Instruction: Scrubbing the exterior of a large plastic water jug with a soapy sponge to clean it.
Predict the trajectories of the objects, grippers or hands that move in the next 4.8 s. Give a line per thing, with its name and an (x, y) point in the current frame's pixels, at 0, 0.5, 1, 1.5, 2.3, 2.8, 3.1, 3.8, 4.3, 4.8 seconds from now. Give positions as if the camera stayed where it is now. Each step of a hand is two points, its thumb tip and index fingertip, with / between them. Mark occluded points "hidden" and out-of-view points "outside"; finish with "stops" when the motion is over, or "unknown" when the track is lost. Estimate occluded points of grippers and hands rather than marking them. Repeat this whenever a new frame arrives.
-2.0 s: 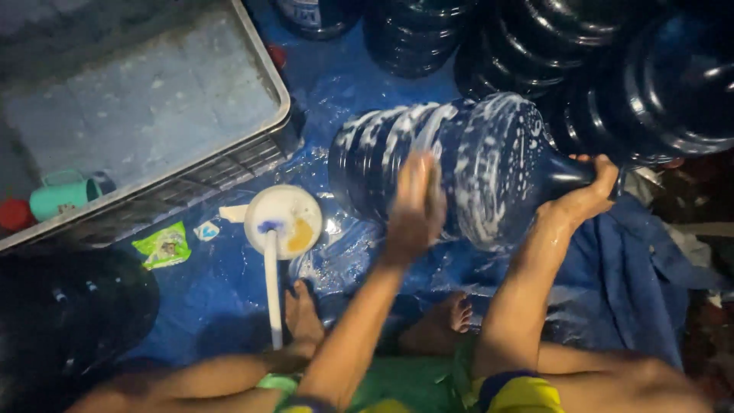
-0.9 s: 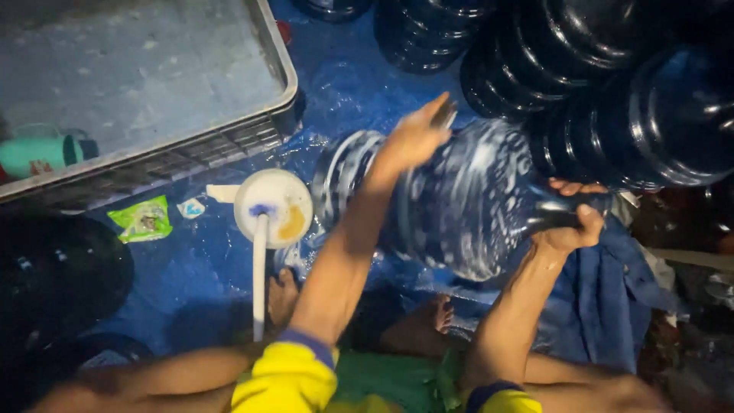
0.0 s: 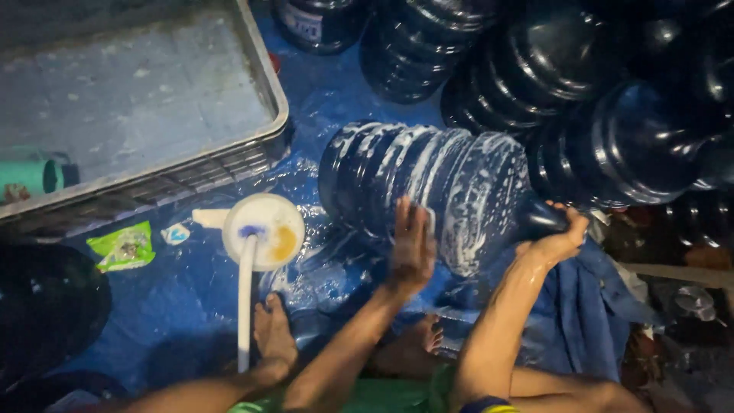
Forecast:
large blue plastic water jug: (438, 195) (440, 193) (446, 224) (443, 208) (446, 221) (437, 185) (441, 214) (444, 204) (435, 201) (436, 199)
small hand scrub brush: (422, 227) (394, 207) (390, 167) (381, 171) (380, 184) (373, 184) (371, 187) (396, 217) (391, 209) (393, 186)
left hand: (426, 237)/(406, 199) (415, 207)/(408, 177) (393, 178)/(391, 146) (382, 185)/(376, 148) (384, 200)/(376, 167) (383, 194)/(366, 161) (380, 197)/(366, 164) (403, 222)/(387, 189) (403, 217)/(388, 178) (407, 195)/(384, 157)
right hand: (573, 208)/(567, 211) (576, 199)/(569, 202) (584, 240)/(590, 215) (577, 205)/(584, 196) (576, 195)/(579, 191) (564, 173)/(570, 164) (574, 184)/(568, 188) (567, 185)/(590, 183) (552, 193)/(570, 182) (550, 192)/(565, 181)

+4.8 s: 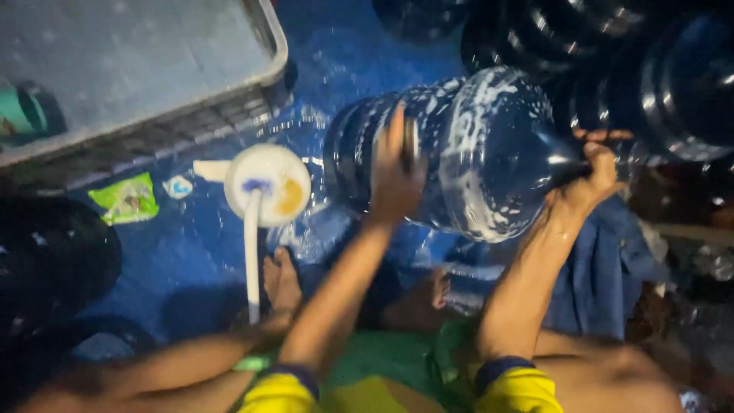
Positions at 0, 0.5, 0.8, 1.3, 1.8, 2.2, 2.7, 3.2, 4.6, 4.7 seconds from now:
large blue plastic water jug: (456, 155) (470, 148) (472, 138) (464, 155) (461, 157) (458, 140) (478, 140) (482, 120) (474, 183) (472, 188)
small hand scrub brush: (409, 140) (412, 129) (420, 150) (430, 111) (409, 95) (419, 160) (380, 125) (413, 181) (284, 174) (279, 175)
left hand: (425, 150)/(400, 106) (426, 144)/(402, 92) (432, 158)/(407, 117) (439, 128)/(428, 77) (419, 106)/(412, 64) (434, 175)/(424, 136) (389, 137)/(378, 95) (430, 186)/(398, 157) (298, 183)/(296, 172) (294, 183)/(290, 176)
right hand: (590, 147)/(610, 135) (595, 181)/(623, 153) (603, 129)/(628, 128) (601, 159)/(625, 143) (568, 158)/(597, 131) (598, 118)/(591, 107) (583, 108)/(607, 95) (618, 93)/(627, 96) (633, 214)/(610, 213) (617, 226)/(601, 226)

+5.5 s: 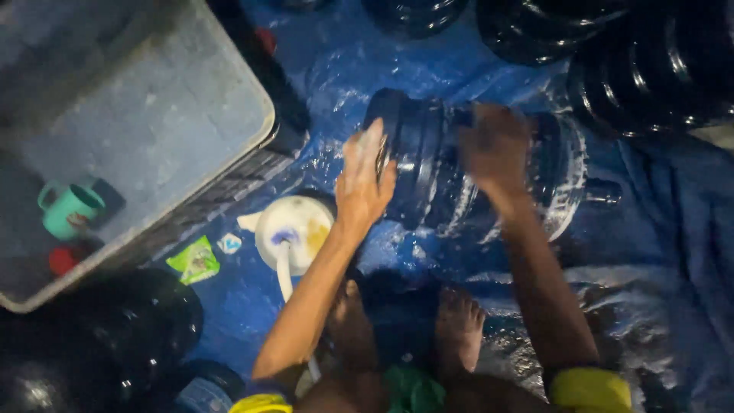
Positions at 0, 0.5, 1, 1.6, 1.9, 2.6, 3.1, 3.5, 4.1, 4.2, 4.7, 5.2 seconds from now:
large blue plastic water jug: (476, 170) (471, 182) (477, 184) (476, 169) (475, 170) (479, 179) (480, 181) (476, 182) (468, 198) (470, 197) (485, 190) (460, 200)
small hand scrub brush: (378, 155) (400, 91) (391, 106) (365, 205) (390, 112) (385, 197) (387, 159) (386, 133) (385, 104) (382, 122) (392, 203) (402, 243)
left hand: (391, 161)/(381, 122) (405, 110)/(405, 86) (398, 119)/(394, 80) (380, 209)/(364, 185) (399, 128)/(387, 85) (397, 206)/(393, 174) (398, 177)/(397, 135) (397, 158)/(390, 121) (399, 121)/(393, 90) (395, 135)/(384, 98) (400, 217)/(379, 186) (396, 224)/(406, 234)
right hand: (497, 127)/(519, 107) (427, 159)/(440, 138) (435, 133)/(444, 120) (431, 112)/(440, 114) (437, 113)/(439, 113) (439, 142)/(441, 127) (443, 148)/(445, 132) (439, 140)/(440, 127) (436, 187)/(441, 164) (434, 179)/(441, 158) (450, 167)/(461, 142) (459, 193)/(467, 161)

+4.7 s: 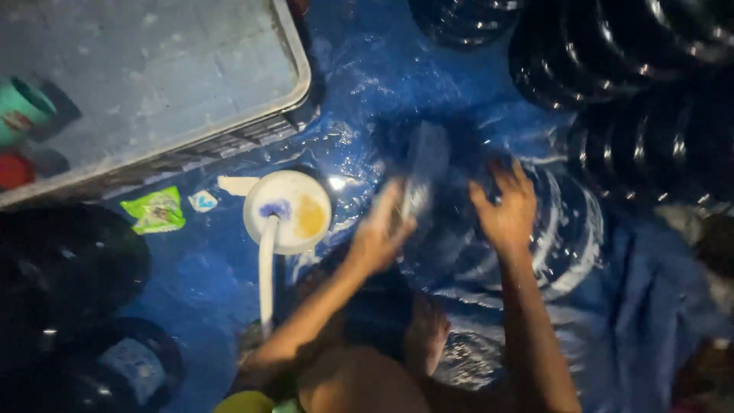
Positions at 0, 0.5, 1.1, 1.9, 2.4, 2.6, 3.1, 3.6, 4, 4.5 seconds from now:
large blue plastic water jug: (499, 216) (467, 218) (495, 220) (515, 219) (523, 224) (528, 218) (500, 222) (515, 223) (508, 232) (511, 222)
small hand scrub brush: (407, 204) (386, 242) (426, 176) (427, 243) (461, 175) (434, 234) (433, 244) (421, 232) (408, 197) (398, 205)
left hand: (414, 221)/(397, 184) (385, 222)/(392, 234) (440, 182)/(427, 153) (436, 257)/(445, 236) (467, 196)/(479, 151) (441, 242)/(446, 205) (439, 253)/(444, 221) (432, 234)/(426, 206) (422, 209)/(408, 167) (413, 210)/(398, 173)
right hand: (471, 184)/(489, 163) (469, 211)/(487, 183) (478, 187)/(496, 161) (473, 179)/(494, 161) (502, 176)/(500, 171) (520, 165)/(514, 154) (630, 252)/(608, 236) (661, 285)/(681, 272) (678, 303)/(702, 287) (709, 300)/(727, 273)

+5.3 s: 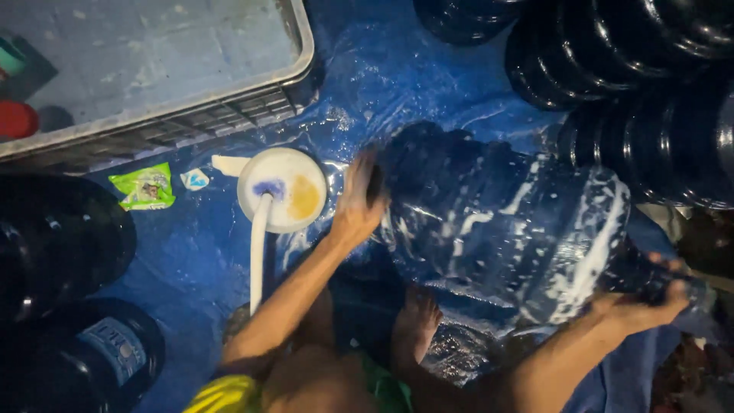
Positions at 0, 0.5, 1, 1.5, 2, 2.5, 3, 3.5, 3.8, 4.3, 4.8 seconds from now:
large blue plastic water jug: (510, 227) (506, 226) (505, 219) (508, 223) (498, 229) (501, 210) (505, 188) (508, 179) (504, 205) (498, 208) (490, 191)
small hand scrub brush: (374, 184) (374, 198) (373, 224) (369, 217) (359, 213) (366, 208) (398, 230) (388, 216) (392, 160) (417, 120) (301, 180)
left hand: (382, 188)/(373, 152) (388, 212)/(379, 188) (386, 234)/(376, 205) (380, 221)/(369, 193) (369, 216)/(355, 183) (381, 215)/(362, 178) (411, 234)/(402, 211) (400, 226)/(394, 211) (399, 165)/(393, 126) (415, 136)/(426, 112) (312, 191)/(303, 171)
right hand: (678, 285)/(671, 270) (679, 275)/(661, 230) (668, 259)/(664, 252) (670, 268)/(679, 268) (664, 266)/(675, 260) (665, 232)/(667, 228) (671, 202)/(676, 198) (669, 234)/(691, 224) (673, 232)/(667, 227) (663, 229)/(685, 220) (635, 199)/(639, 194)

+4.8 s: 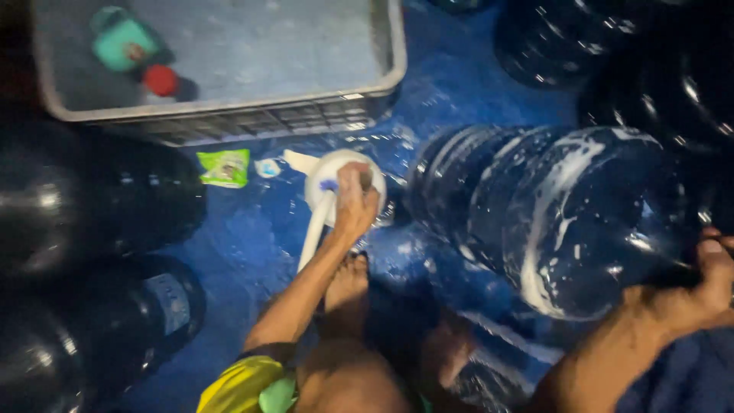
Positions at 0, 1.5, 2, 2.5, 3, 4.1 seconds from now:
large blue plastic water jug: (550, 218) (604, 205) (603, 201) (594, 201) (585, 200) (597, 176)
yellow sponge: hidden (355, 189) (345, 180) (345, 181) (353, 176) (679, 290)
left hand: (371, 193)/(367, 172) (353, 220)/(360, 195) (329, 176)/(332, 167) (340, 180)/(341, 180) (360, 177)/(351, 165) (618, 267)/(653, 238)
right hand: (712, 248)/(716, 244) outside outside unknown

